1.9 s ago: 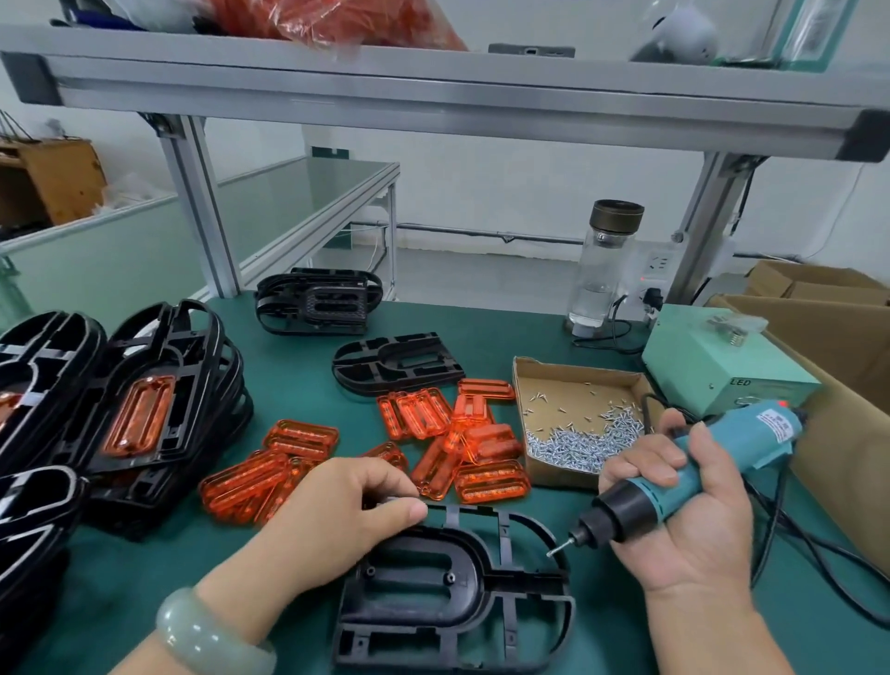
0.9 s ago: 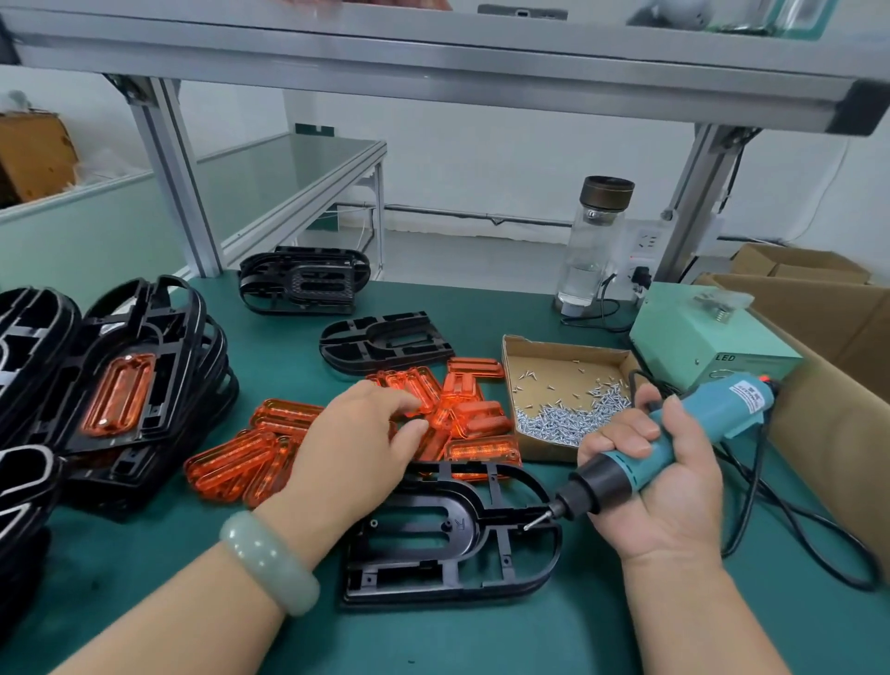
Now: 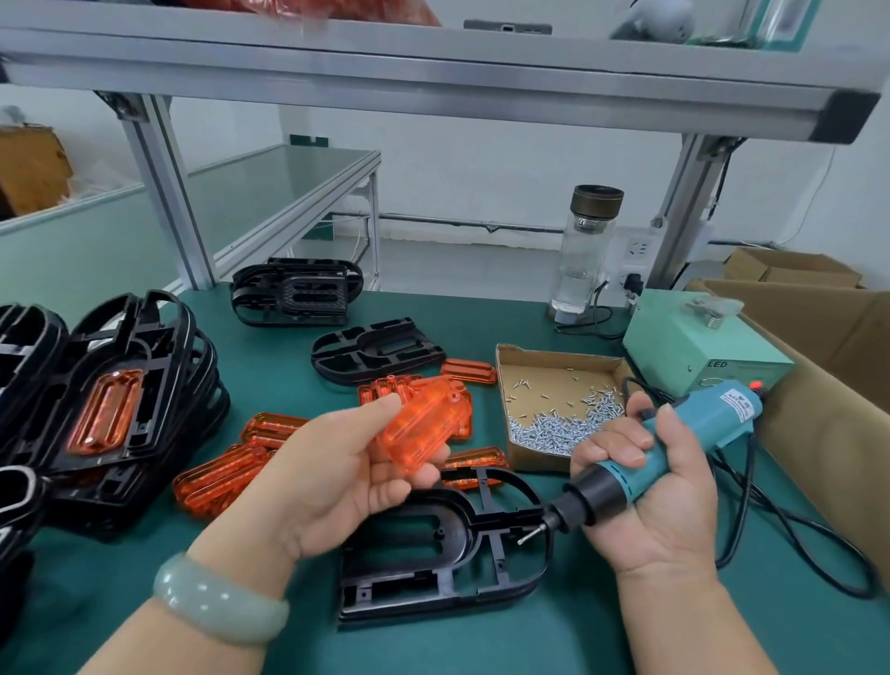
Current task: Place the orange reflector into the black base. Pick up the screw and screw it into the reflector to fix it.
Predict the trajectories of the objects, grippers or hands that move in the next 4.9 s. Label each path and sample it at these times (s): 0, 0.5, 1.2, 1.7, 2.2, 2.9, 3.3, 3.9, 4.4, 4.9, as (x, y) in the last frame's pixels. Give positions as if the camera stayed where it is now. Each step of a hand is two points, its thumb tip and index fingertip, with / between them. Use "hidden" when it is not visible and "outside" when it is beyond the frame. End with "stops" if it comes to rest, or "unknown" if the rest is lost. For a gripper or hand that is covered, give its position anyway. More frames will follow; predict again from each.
black plastic base: (445, 546) (445, 546) (445, 546) (445, 546) (445, 546) (459, 547) (468, 550) stops
orange reflector: (423, 423) (423, 461) (398, 442) (409, 485) (397, 536) (423, 542) (436, 543) stops
left hand: (401, 395)/(439, 433) (399, 438)/(447, 470) (392, 445)/(396, 403) (391, 466)/(410, 446) (393, 500)/(395, 512) (432, 528)/(430, 522) (533, 400)/(519, 412) (547, 392)/(554, 404) (433, 404)/(465, 395) (437, 471)/(449, 456)

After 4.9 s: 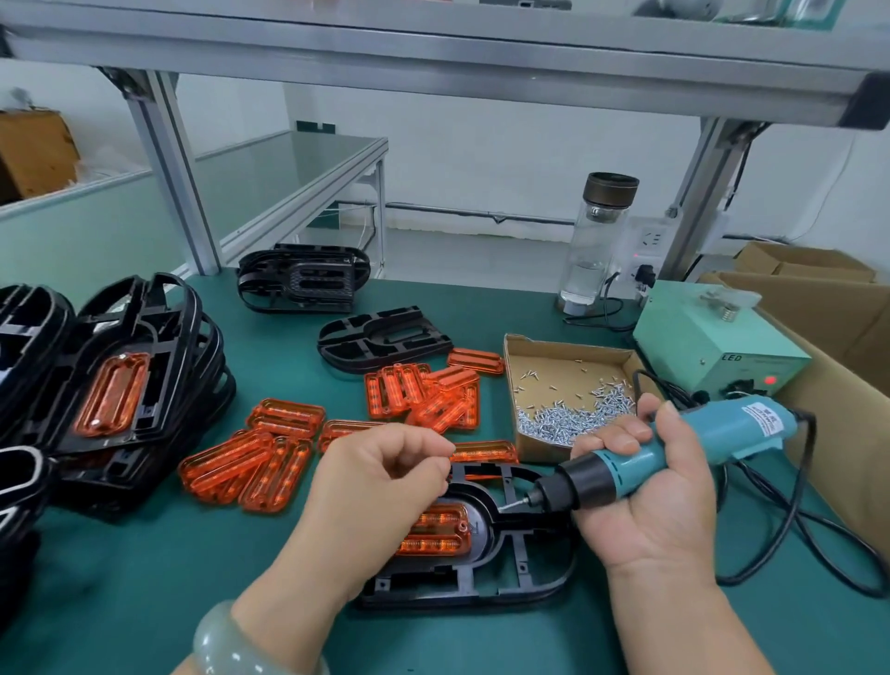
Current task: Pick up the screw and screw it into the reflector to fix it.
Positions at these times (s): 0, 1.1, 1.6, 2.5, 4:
teal electric screwdriver: (667, 451) (666, 455) (663, 454) (682, 452) (700, 417)
black plastic base: (469, 537) (469, 537) (469, 537) (469, 537) (505, 563)
orange reflector: (434, 530) hidden hidden (432, 531) (480, 556)
small silver screw: (453, 458) (505, 489) (511, 491) (502, 492) (508, 541)
left hand: (445, 460)/(458, 445) (492, 482)/(504, 496) (498, 487)/(505, 499) (439, 507)/(444, 508) (482, 533)/(493, 512)
right hand: (656, 400)/(650, 401) (669, 405)/(661, 409) (663, 403)/(654, 409) (674, 396)/(672, 405) (633, 388)/(640, 390)

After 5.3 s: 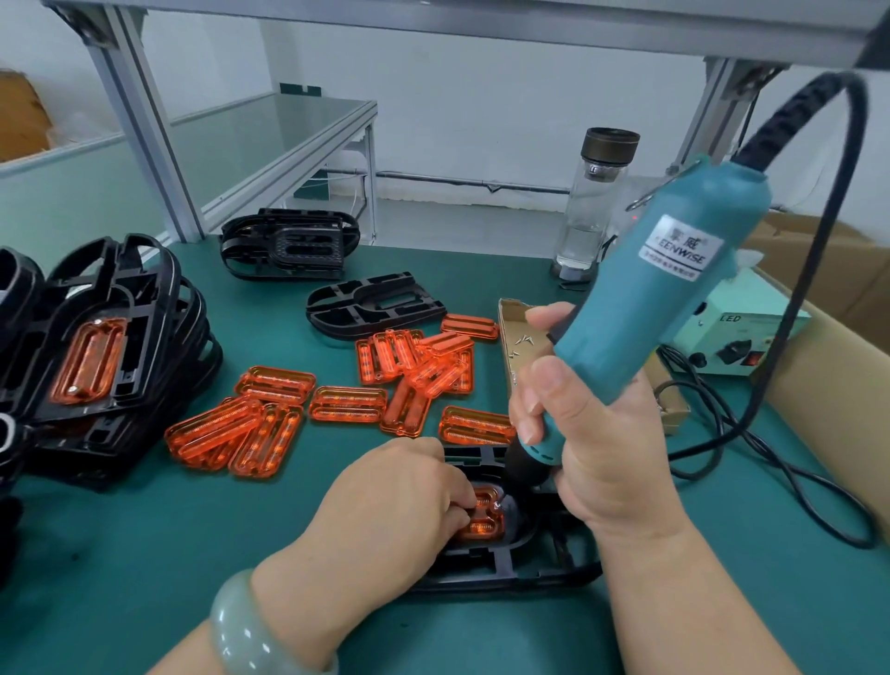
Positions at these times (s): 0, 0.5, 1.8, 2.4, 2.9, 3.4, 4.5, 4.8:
teal electric screwdriver: (633, 313) (641, 320) (642, 327) (688, 355) (716, 361) (717, 367) (684, 396) (664, 405)
orange reflector: (478, 512) (478, 513) (473, 507) (465, 509) stops
left hand: (480, 488)/(491, 475) (481, 489)/(490, 473) (479, 474)/(486, 466) (474, 478)/(462, 484) (533, 343)/(529, 359) (541, 355)/(530, 365) (445, 420)/(443, 395) (465, 429)/(479, 427)
right hand: (522, 359)/(526, 316) (529, 368)/(535, 330) (544, 356)/(550, 329) (630, 329)/(628, 316) (668, 325)/(671, 321) (667, 330)/(670, 326) (680, 339)/(675, 346) (673, 348)/(662, 354)

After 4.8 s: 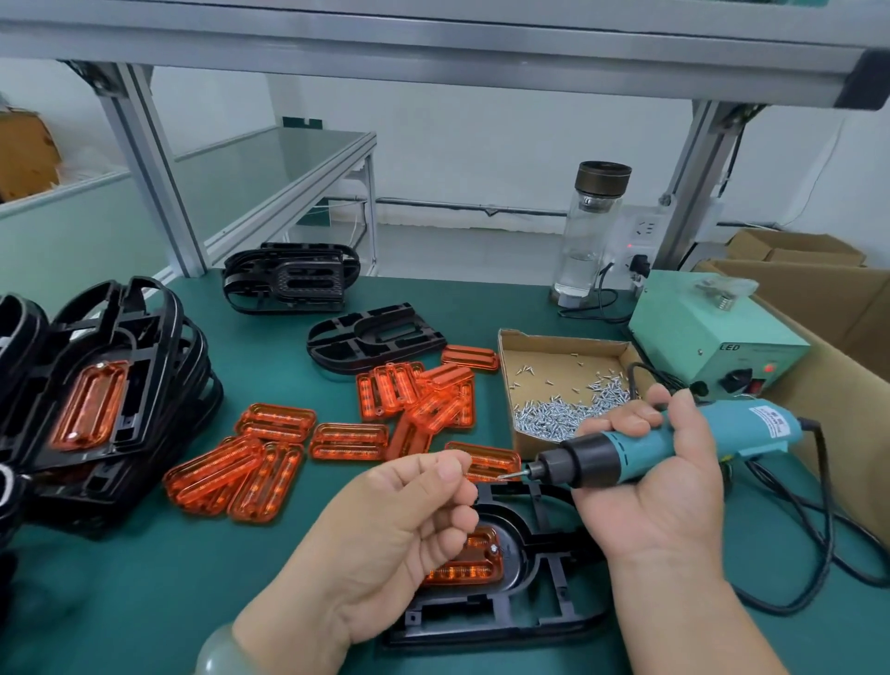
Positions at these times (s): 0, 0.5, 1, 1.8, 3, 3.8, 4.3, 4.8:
teal electric screwdriver: (667, 443) (660, 441) (661, 441) (679, 438) (634, 416) (592, 370) (580, 371) (544, 368)
black plastic base: (498, 568) (498, 568) (498, 568) (498, 568) (519, 571) stops
small silver screw: (495, 551) (495, 551) (495, 551) (495, 551) (518, 554) hidden hidden hidden
small silver screw: (469, 473) (492, 484) (493, 486) (482, 488) (440, 556) (433, 568) (427, 567) (419, 574)
left hand: (467, 473)/(481, 470) (486, 492)/(503, 500) (491, 488)/(503, 505) (473, 478)/(479, 469) (458, 583)/(457, 458) (459, 578)/(458, 460) (458, 580)/(457, 463) (462, 579)/(468, 475)
right hand: (673, 385)/(663, 390) (665, 384)/(653, 389) (664, 381)/(653, 390) (668, 379)/(662, 392) (560, 393)/(569, 385) (479, 401)/(491, 363) (469, 411)/(481, 373) (434, 423)/(438, 368)

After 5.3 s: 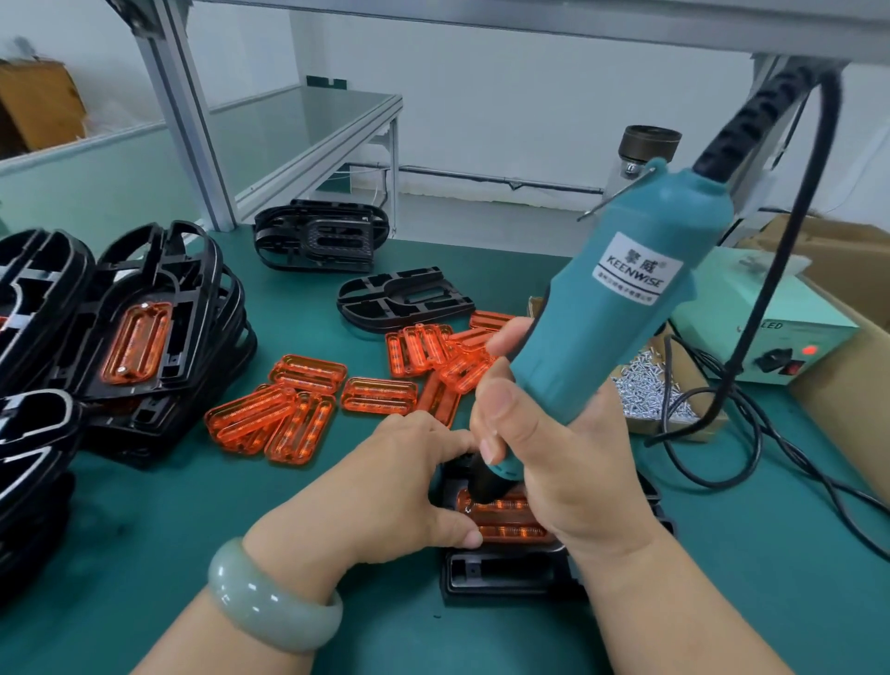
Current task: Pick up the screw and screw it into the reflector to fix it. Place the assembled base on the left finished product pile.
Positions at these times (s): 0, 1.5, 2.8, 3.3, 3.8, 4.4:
teal electric screwdriver: (595, 323) (652, 344) (741, 393) (708, 402) (702, 402) (697, 395)
black plastic base: (542, 529) (549, 538) (478, 472) (264, 298) (158, 284) (146, 301)
orange reflector: (503, 518) (514, 525) (442, 475) (234, 315) (144, 300) (126, 321)
left hand: (490, 530)/(497, 445) (494, 536)/(501, 432) (443, 400)/(440, 368) (198, 262)/(191, 250) (95, 278)/(65, 296) (91, 288)/(81, 313)
right hand: (480, 381)/(495, 344) (556, 367)/(530, 334) (775, 330)/(752, 328) (780, 354)/(730, 332) (733, 339)/(704, 333) (707, 345)/(688, 339)

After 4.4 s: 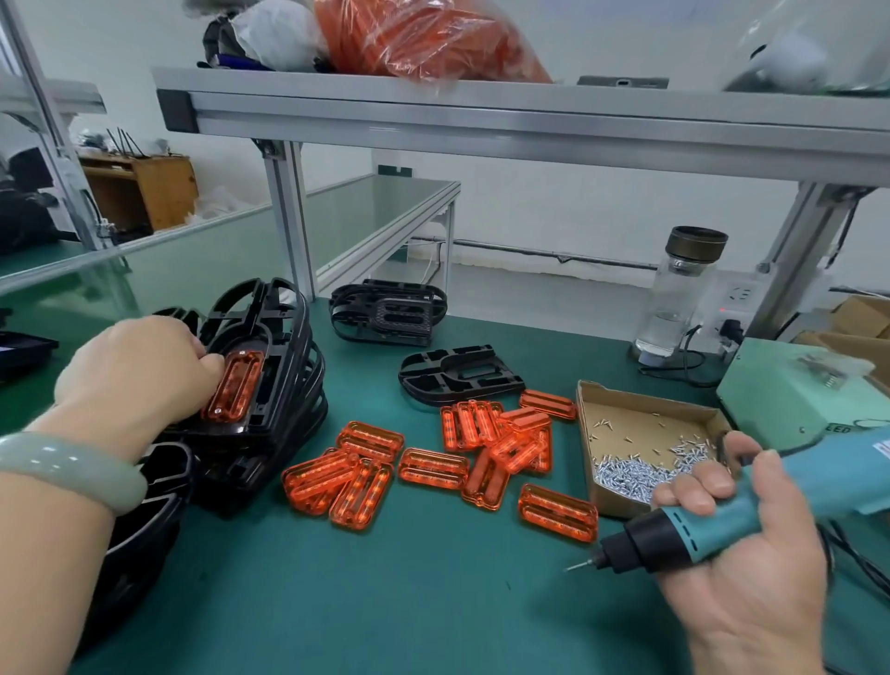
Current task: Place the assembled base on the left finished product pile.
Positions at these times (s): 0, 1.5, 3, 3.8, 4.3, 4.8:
teal electric screwdriver: (751, 501) (762, 495) (830, 513) (831, 500) stops
black plastic base: (460, 374) (467, 341) (517, 601) stops
orange reflector: (513, 450) (513, 450) (513, 450) (519, 440) (524, 427) (507, 483)
left hand: (212, 357)/(203, 378) (475, 337)/(464, 379) (506, 456)/(510, 424) (524, 433)/(510, 412) (522, 434)/(526, 426) (508, 495)/(519, 469)
right hand: (759, 451)/(738, 444) (739, 452)/(723, 446) (807, 449)/(806, 464) (777, 445)/(770, 451) (788, 450)/(779, 454) (790, 449)/(782, 460)

